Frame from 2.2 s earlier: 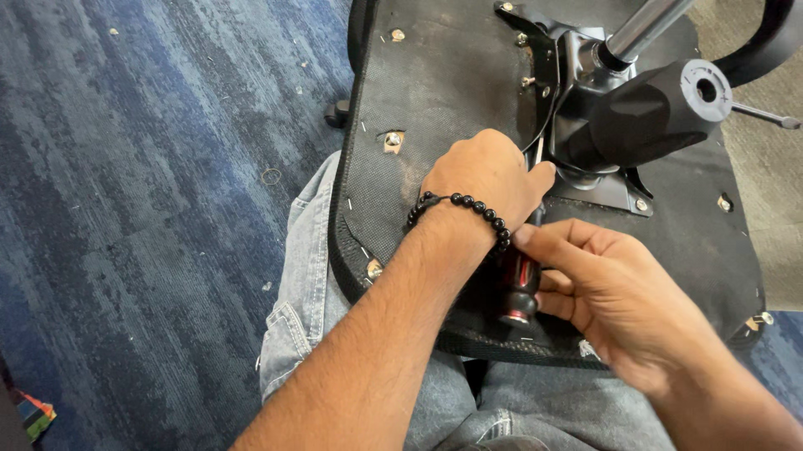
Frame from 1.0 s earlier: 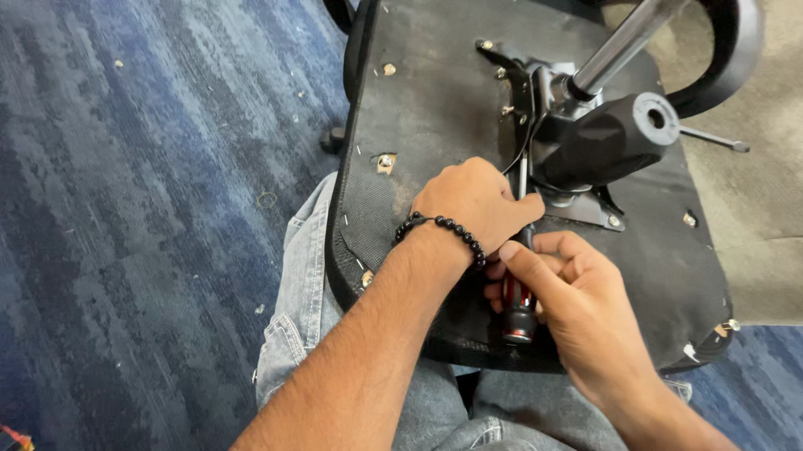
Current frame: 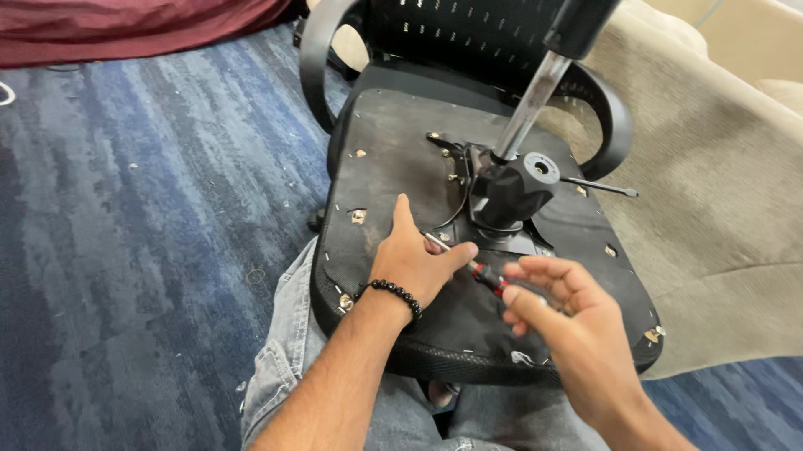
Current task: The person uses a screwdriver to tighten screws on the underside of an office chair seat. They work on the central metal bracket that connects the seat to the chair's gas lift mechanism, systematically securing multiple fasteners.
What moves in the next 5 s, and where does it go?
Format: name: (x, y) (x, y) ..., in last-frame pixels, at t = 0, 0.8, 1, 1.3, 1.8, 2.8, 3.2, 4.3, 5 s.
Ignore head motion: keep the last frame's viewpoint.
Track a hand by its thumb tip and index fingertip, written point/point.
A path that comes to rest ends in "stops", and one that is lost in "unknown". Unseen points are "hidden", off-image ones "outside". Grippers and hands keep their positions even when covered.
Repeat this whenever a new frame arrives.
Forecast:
red and black screwdriver: (482, 273) (531, 227) (527, 226) (525, 218) (513, 204) (502, 228) (517, 222) (510, 212) (496, 207)
left hand: (470, 249)/(396, 204) (459, 282)/(436, 245) (459, 277)/(437, 244) (453, 260)/(439, 237) (463, 248)/(453, 248) (472, 245)/(465, 246) (471, 248)/(463, 249) (472, 240)/(463, 239) (472, 236)/(471, 226)
right hand: (515, 295)/(519, 266) (562, 200)/(564, 185) (558, 196)/(559, 179) (558, 190)/(560, 172) (519, 176)/(531, 152) (549, 169)/(546, 244) (545, 147)/(525, 227) (559, 150)/(542, 207) (561, 181)/(524, 181)

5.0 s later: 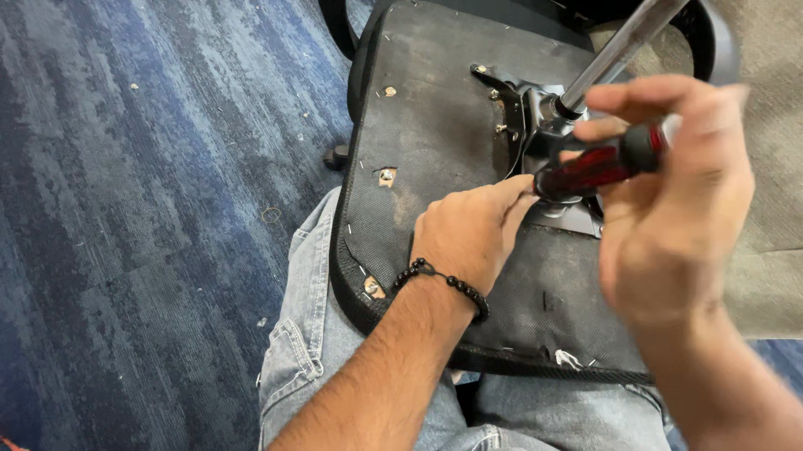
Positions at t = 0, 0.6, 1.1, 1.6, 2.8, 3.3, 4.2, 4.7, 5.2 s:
red and black screwdriver: (587, 170) (577, 182) (600, 202) (599, 192) (620, 196) (631, 195) (626, 178) (627, 178) (603, 135)
left hand: (531, 200)/(529, 186) (522, 210)/(515, 200) (514, 205)/(511, 205) (515, 206)/(507, 200) (525, 211)/(533, 201) (524, 205)/(512, 207) (523, 205)/(524, 196) (525, 206)/(515, 191) (509, 201)/(512, 195)
right hand: (715, 140)/(635, 135) (537, 210)/(539, 173) (525, 208)/(527, 190) (524, 207)/(528, 189) (538, 204)/(542, 183) (540, 202)/(541, 192) (537, 201)/(536, 180) (541, 194)/(535, 188) (533, 196)/(525, 174)

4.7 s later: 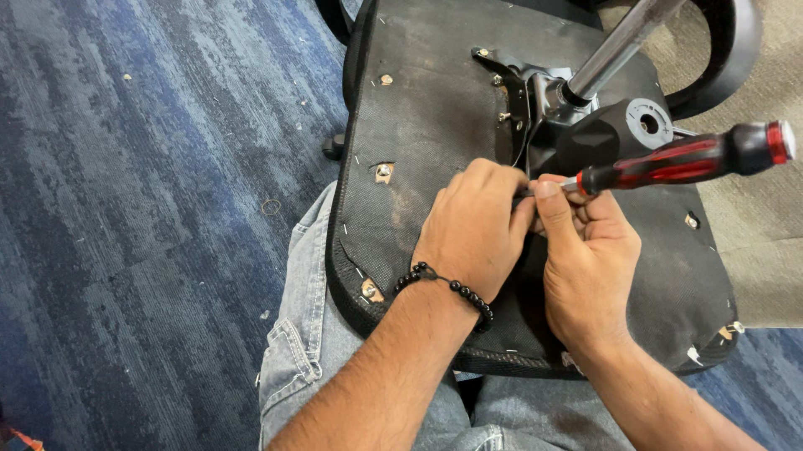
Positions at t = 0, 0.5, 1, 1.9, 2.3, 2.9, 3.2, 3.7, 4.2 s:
red and black screwdriver: (642, 169) (617, 123) (626, 126) (610, 143) (626, 150) (608, 140) (608, 148) (623, 140) (622, 139)
left hand: (532, 201)/(521, 185) (515, 196)/(519, 188) (519, 201)/(520, 186) (510, 207)/(516, 180) (518, 197)/(512, 192) (517, 197)/(512, 180) (517, 199)/(504, 197) (521, 195)/(505, 193) (514, 199)/(514, 200)
right hand: (550, 187)/(543, 181) (541, 190)/(532, 166) (538, 178)/(521, 168) (533, 191)/(519, 174) (536, 182)/(532, 176) (529, 189)/(524, 175) (529, 192)/(523, 173) (536, 184)/(539, 180) (531, 186)/(537, 181)

